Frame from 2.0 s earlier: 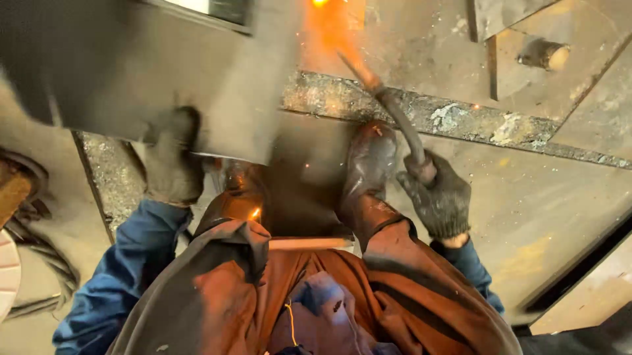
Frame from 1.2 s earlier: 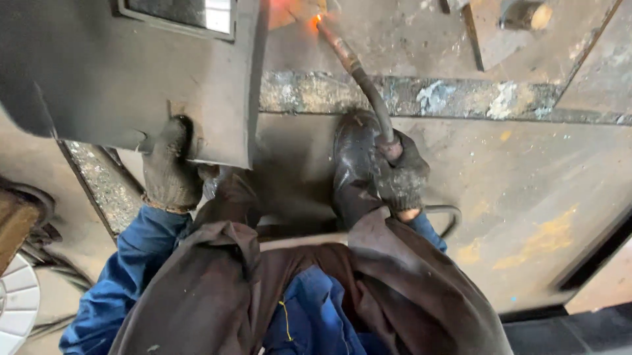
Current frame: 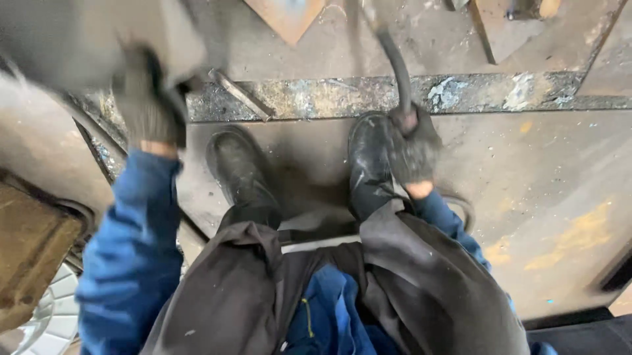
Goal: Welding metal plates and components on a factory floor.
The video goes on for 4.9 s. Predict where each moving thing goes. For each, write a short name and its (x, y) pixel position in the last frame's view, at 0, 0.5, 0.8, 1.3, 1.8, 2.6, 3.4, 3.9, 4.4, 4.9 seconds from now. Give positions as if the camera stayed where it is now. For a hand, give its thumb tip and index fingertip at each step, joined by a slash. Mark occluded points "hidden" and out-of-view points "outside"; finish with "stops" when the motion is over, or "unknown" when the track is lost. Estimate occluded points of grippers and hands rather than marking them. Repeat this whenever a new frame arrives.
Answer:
handheld welding shield: (99, 37) (186, 18) (126, 35) (23, 127) (90, 96) (90, 67) (65, 56) (79, 50) (74, 46) (60, 55)
MIG welding torch: (405, 101) (387, 85) (368, 23) (381, 86) (429, 47) stops
short thin metal bar: (242, 96) (242, 96) (242, 96) (242, 96) (253, 58) (268, 8) (277, 1) (302, 5) (326, 10) (352, 14)
rusty square steel plate: (286, 16) outside outside outside outside outside outside outside outside outside
left hand: (142, 53)/(155, 51) (180, 24)/(170, 6) (173, 34)/(175, 14) (82, 125)/(121, 103) (165, 142)/(145, 115) (172, 133)/(161, 107) (147, 108)/(170, 103) (154, 103)/(178, 102) (162, 121)/(175, 109) (149, 116)/(166, 108)
right hand: (386, 121)/(401, 107) (368, 110)/(377, 98) (342, 55)/(352, 40) (338, 127)/(352, 103) (246, 127)/(252, 112) (316, 15)/(296, 15) (293, 44)/(299, 34) (246, 44)/(239, 27) (265, 29)/(262, 2) (351, 26)/(355, 10)

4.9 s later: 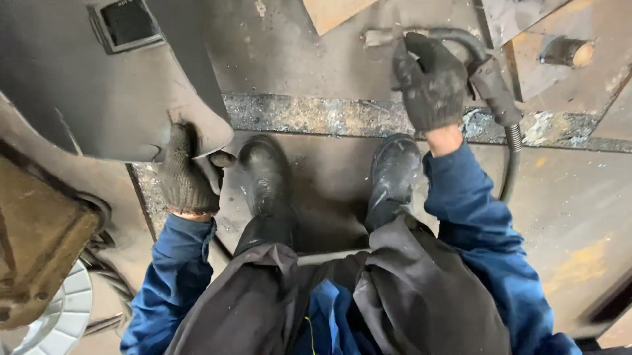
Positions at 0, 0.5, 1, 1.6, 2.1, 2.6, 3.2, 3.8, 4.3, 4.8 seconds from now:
handheld welding shield: (109, 79) (119, 75) (123, 65) (119, 84) (119, 90) (135, 89) (111, 80) (110, 91) (116, 84) (112, 96)
MIG welding torch: (487, 71) (487, 71) (487, 71) (468, 78) (453, 93) (430, 103) (446, 98) (434, 93) (439, 85) (474, 96)
short thin metal bar: (401, 39) hidden hidden (317, 146) stops
rusty square steel plate: (332, 12) (332, 12) (333, 9) (302, 65) stops
left hand: (188, 136)/(203, 127) (183, 130)/(196, 122) (198, 141)/(203, 128) (177, 135)/(193, 125) (183, 131)/(196, 121) (193, 135)/(205, 124) (178, 78)/(167, 53) (166, 114)/(176, 88) (171, 111)/(195, 103) (173, 125)/(184, 103)
right hand: (395, 47)/(400, 29) (394, 28)/(401, 12) (391, 25)/(399, 12) (486, 112)/(520, 94) (462, 137)/(495, 121) (434, 155)/(434, 124) (428, 130)/(441, 118) (417, 123)/(418, 102) (423, 107)/(424, 94) (463, 121)/(451, 99)

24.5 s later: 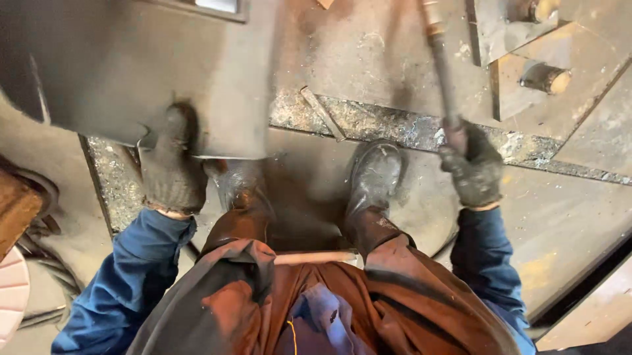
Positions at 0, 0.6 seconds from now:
handheld welding shield: (138, 69) (320, 69)
MIG welding torch: (451, 118) (595, 40)
left hand: (193, 128)/(191, 112) (244, 142)/(245, 134)
right hand: (450, 143)/(468, 119) (422, 80)/(434, 64)

